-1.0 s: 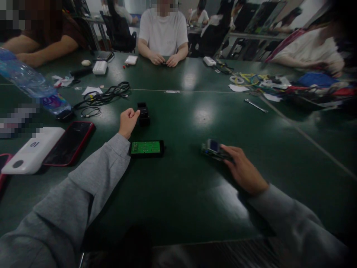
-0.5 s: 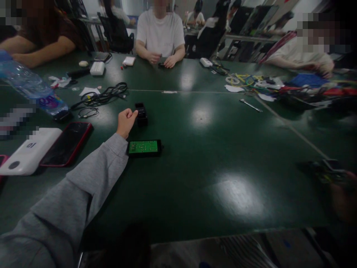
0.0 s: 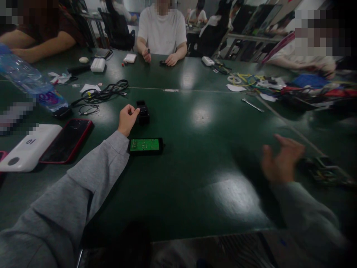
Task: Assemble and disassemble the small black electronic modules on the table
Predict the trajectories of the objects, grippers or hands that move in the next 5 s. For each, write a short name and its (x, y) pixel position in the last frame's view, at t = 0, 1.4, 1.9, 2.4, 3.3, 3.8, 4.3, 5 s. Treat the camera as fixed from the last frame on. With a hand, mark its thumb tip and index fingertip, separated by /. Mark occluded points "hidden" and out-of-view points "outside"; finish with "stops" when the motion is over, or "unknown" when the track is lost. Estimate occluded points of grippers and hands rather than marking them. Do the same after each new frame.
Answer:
black plastic module case: (143, 112) hidden hidden hidden (148, 118) (148, 118) (144, 115) (151, 128)
circuit board with small screen: (144, 144) (144, 144) (144, 144) (144, 144) (142, 146) (146, 142) (169, 119) (185, 109)
black plastic module case: (146, 147) (146, 147) (146, 147) (146, 147) (143, 149) (147, 145) (170, 122) (184, 113)
left hand: (139, 110)/(133, 114) (141, 110)/(134, 115) (140, 110)/(134, 115) (141, 111)/(135, 114) (143, 109)/(145, 111) (143, 110)/(145, 111) (133, 106)/(135, 104) (149, 114)/(150, 117)

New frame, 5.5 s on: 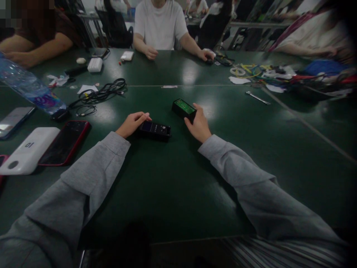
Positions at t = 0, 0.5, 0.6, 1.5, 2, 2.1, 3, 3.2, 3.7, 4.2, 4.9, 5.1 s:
black plastic module case: (155, 130) (167, 136) (168, 135) (170, 138) (170, 138) (171, 138) (170, 138) (170, 138) (171, 138) (170, 138) (163, 144) (163, 144)
circuit board with small screen: (185, 106) (184, 107) (182, 107) (180, 109) (180, 109) (180, 109) (170, 115) (168, 116) (167, 119) (167, 118) hidden hidden
black plastic module case: (184, 110) (183, 110) (182, 110) (180, 112) (179, 112) (179, 112) (171, 115) (170, 115) (170, 115) (170, 115) (177, 107) (173, 107)
left hand: (149, 114)/(150, 121) (157, 117)/(159, 125) (157, 118)/(159, 125) (162, 131)/(158, 135) (162, 130)/(159, 133) (162, 130)/(159, 133) (162, 130)/(159, 132) (162, 130)/(159, 132) (162, 130)/(159, 132) (162, 129)/(159, 132) (149, 106)/(155, 110) (157, 103)/(169, 115)
right hand: (186, 119)/(193, 104) (185, 119)/(191, 106) (185, 120)/(189, 105) (181, 121)/(186, 108) (181, 121)/(186, 108) (181, 121)/(186, 108) (175, 127)/(174, 111) (174, 128)/(173, 112) (174, 129)/(172, 114) (172, 128)/(172, 114) (179, 117)/(178, 105) (177, 118)/(173, 104)

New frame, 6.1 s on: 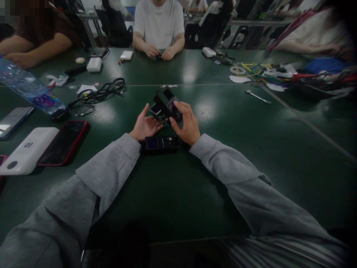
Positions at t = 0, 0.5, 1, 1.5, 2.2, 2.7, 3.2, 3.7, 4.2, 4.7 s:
circuit board with small screen: hidden hidden hidden hidden hidden hidden hidden (160, 131) (169, 144) (170, 144)
black plastic module case: (161, 144) (161, 144) (161, 144) (161, 144) (161, 144) (163, 135) (162, 129) (170, 121) (169, 114) (152, 109)
circuit board with small screen: (159, 115) (161, 114) (159, 114) (168, 111) (167, 110) (170, 110) (168, 103) stops
black plastic module case: (168, 104) (182, 108) (186, 108) stops
left hand: (148, 103)/(163, 109) (149, 102)/(164, 108) (149, 104)/(162, 109) (154, 103)/(165, 107) (156, 127)/(162, 119) (154, 140)/(160, 123) (153, 131)/(155, 119) (154, 135)/(155, 111) (155, 138)/(163, 130) (158, 140)/(164, 131)
right hand: (171, 119)/(172, 102) (182, 111)/(185, 103) (161, 128)/(161, 111) (169, 119)/(168, 105) (171, 121)/(169, 109) (176, 114)/(174, 108) (160, 139)/(162, 119) (170, 127)/(175, 114) (173, 120)/(170, 107) (155, 112)/(149, 100)

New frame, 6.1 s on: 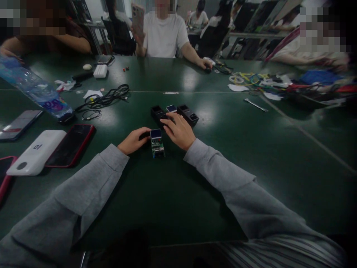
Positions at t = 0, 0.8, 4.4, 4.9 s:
circuit board with small screen: (157, 143) (141, 121) stops
left hand: (150, 138)/(153, 134) (135, 118)/(137, 114) unknown
right hand: (165, 127)/(161, 121) (165, 134)/(161, 122) stops

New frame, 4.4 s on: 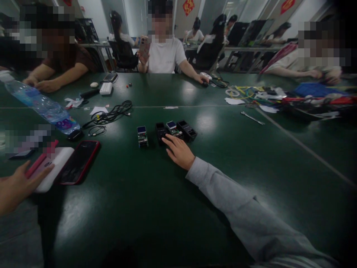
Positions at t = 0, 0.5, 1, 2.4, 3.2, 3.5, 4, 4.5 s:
circuit board with small screen: (142, 136) (142, 136) (142, 136) (143, 131) (149, 131) (151, 131) stops
right hand: (168, 149)/(162, 139) (168, 149)/(162, 139) (168, 149)/(162, 139) (174, 143)/(171, 135) (171, 147)/(165, 138) (172, 146)/(169, 135) (173, 145)/(171, 136) (188, 133)/(188, 126)

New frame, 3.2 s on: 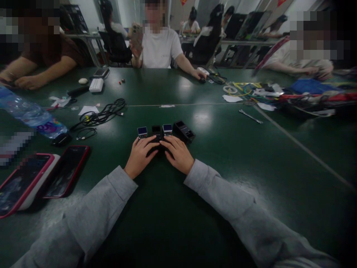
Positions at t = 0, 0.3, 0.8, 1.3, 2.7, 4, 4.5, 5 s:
black plastic module case: (184, 132) (184, 132) (184, 132) (182, 131) (177, 134) stops
left hand: (156, 150)/(159, 144) (155, 148)/(156, 143) (155, 149)/(155, 139) (154, 149)/(154, 139) (154, 149)/(155, 141) (152, 148)/(155, 140) (151, 148)/(154, 140) (143, 140)/(141, 132)
right hand: (167, 151)/(160, 141) (168, 149)/(165, 138) (169, 149)/(167, 139) (185, 135)/(185, 127) (176, 146)/(176, 134) (175, 146)/(176, 133) (174, 146)/(175, 134) (177, 145)/(178, 133)

